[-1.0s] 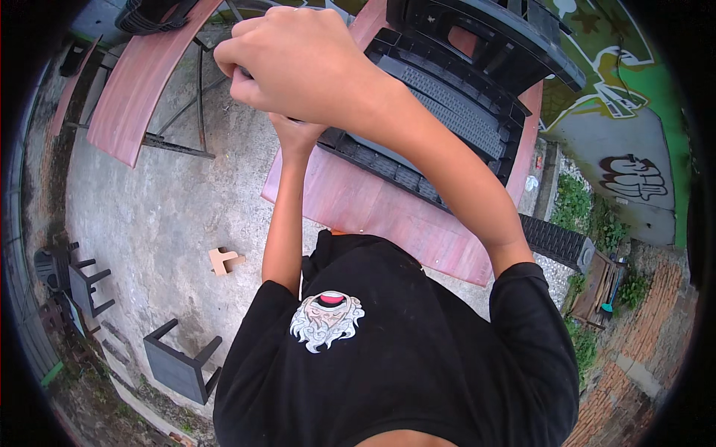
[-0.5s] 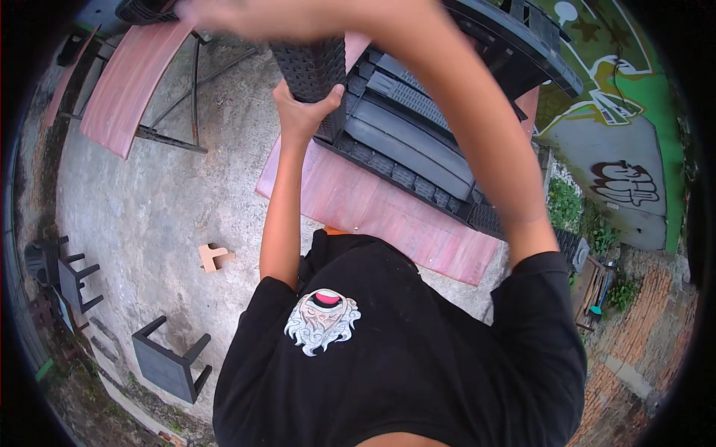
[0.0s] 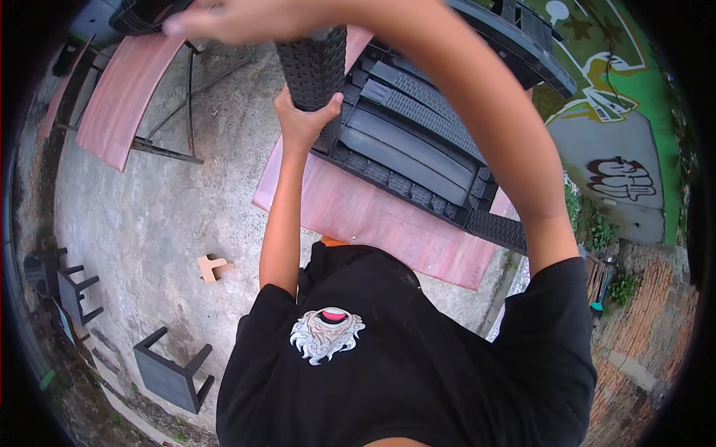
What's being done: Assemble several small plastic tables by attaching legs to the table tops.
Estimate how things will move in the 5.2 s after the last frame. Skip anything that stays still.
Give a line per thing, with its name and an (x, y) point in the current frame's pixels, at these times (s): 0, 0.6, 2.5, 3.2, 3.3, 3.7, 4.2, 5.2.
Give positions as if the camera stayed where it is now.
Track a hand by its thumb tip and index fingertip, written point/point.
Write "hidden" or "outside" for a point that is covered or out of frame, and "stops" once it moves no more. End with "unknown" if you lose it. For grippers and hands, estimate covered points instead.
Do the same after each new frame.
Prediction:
black woven-pattern plastic table leg: (312, 69) (310, 80) (343, 81) stops
black woven-pattern plastic table leg: (418, 92) hidden outside (343, 30) outside outside outside (443, 22)
left hand: (341, 95)/(323, 81) (334, 104)/(318, 90) outside (306, 30)/outside outside outside outside (421, 14)/(448, 10)
right hand: (191, 9)/outside (222, 18)/(250, 30) (201, 39)/(190, 19) (244, 46)/(249, 36) (256, 35)/(263, 28) (351, 77)/(357, 82) (348, 74)/(352, 80) (384, 36)/(413, 52)

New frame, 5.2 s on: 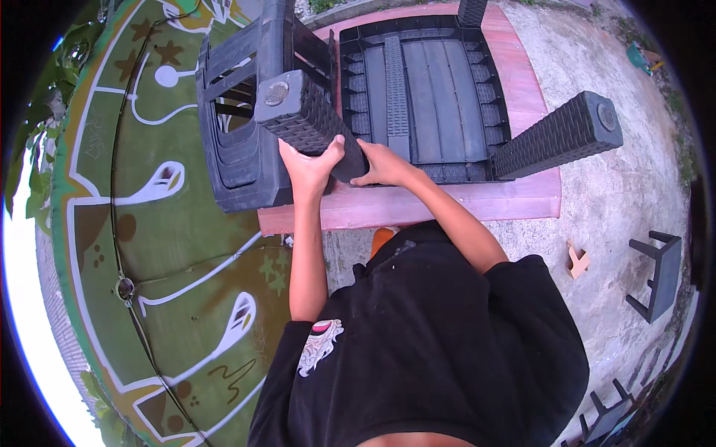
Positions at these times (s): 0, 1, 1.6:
black woven-pattern plastic table leg: (313, 125) (282, 156) (289, 138)
left hand: (340, 138)/(308, 118) (291, 165)/(254, 149) (312, 144)/(289, 125)
right hand: (354, 183)/(353, 147) (352, 187)/(347, 156) (354, 158)/(334, 116)

